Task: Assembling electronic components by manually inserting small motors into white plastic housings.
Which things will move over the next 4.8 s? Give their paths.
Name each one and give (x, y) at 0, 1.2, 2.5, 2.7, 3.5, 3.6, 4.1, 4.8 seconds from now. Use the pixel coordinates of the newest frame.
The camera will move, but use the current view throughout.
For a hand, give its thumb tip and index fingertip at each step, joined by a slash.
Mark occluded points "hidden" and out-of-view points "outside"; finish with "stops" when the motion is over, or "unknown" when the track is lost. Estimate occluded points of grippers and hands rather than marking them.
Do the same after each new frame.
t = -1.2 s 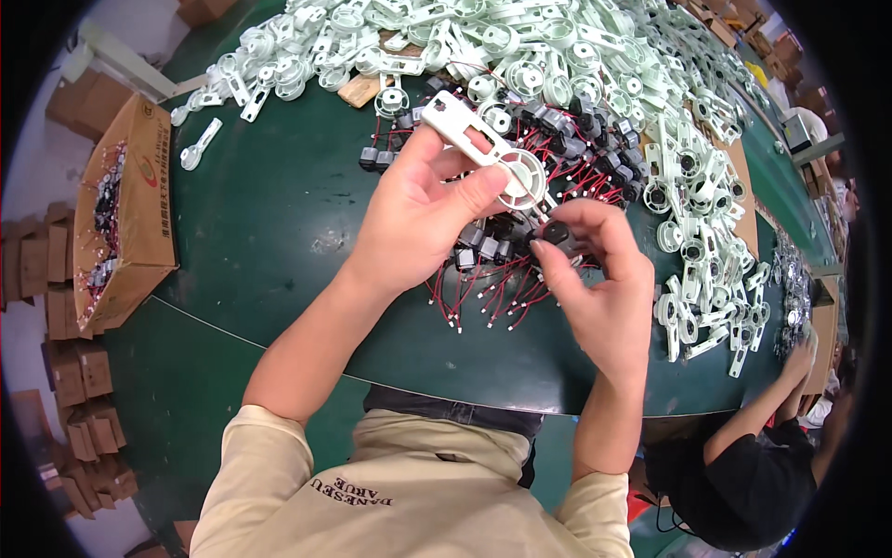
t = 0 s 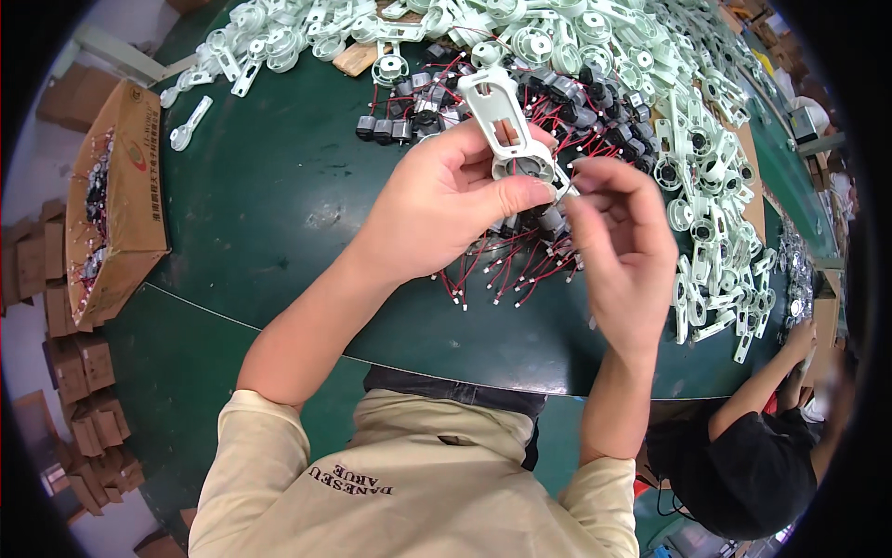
white plastic housing: (509, 134) (577, 176) hidden hidden hidden hidden hidden hidden
white plastic housing: (190, 124) (190, 124) (193, 120) (224, 97) (475, 83) (490, 92) (578, 121) (584, 143)
small black motor with wires: hidden hidden hidden hidden hidden (643, 148) (585, 192) hidden
left hand: (537, 189)/(547, 143) (543, 216)/(558, 178) (198, 133)/(174, 127) (230, 107)/(213, 120) (418, 92)/(451, 80) (435, 104)/(472, 95) (527, 154)/(538, 123) (550, 191)/(548, 147)
right hand: (569, 204)/(582, 167) (565, 192)/(566, 169) (699, 170)/(708, 155) (660, 178)/(661, 163) (657, 161)/(656, 143) (659, 162)/(653, 142) (617, 177)/(616, 166) (579, 183)/(587, 177)

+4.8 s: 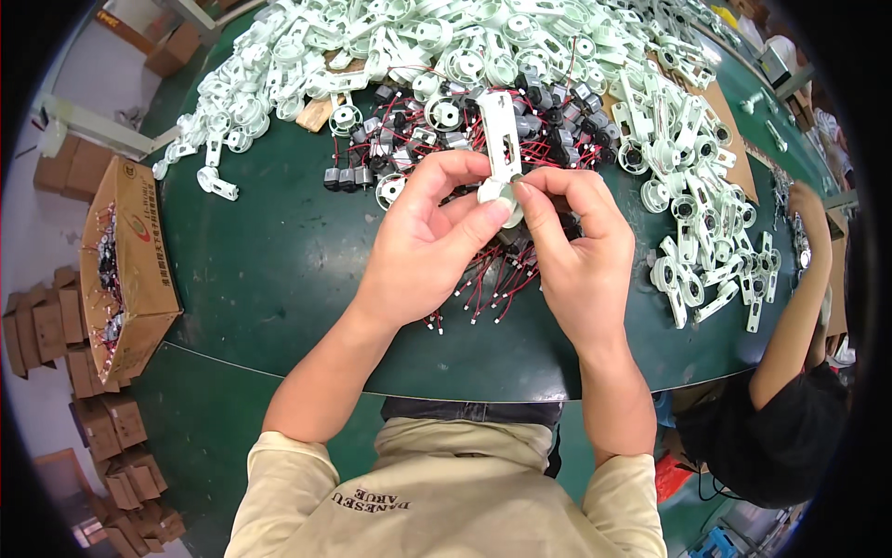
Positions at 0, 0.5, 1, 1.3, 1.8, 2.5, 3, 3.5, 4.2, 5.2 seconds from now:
white plastic housing: (500, 158) (498, 158) (497, 170) (438, 155) (405, 141) (446, 154) (489, 171) (492, 170) (445, 161) (508, 179)
small black motor with wires: hidden hidden hidden (514, 222) (510, 204) (536, 198) (526, 195) (520, 197) (481, 198) hidden
left hand: (496, 209)/(488, 166) (486, 198)/(491, 161) (496, 210)/(496, 163) (461, 182)/(459, 152) (451, 163)/(430, 116) (463, 177)/(470, 146) (495, 207)/(494, 169) (494, 209)/(496, 181) (479, 204)/(482, 154) (497, 226)/(491, 193)
right hand: (527, 193)/(534, 185) (523, 198)/(527, 197) (522, 199)/(525, 194) (495, 232)/(526, 185) (521, 226)/(520, 185) (529, 212)/(539, 180) (528, 214)/(534, 180) (514, 214)/(527, 199) (511, 215)/(515, 181) (515, 200)/(518, 183)

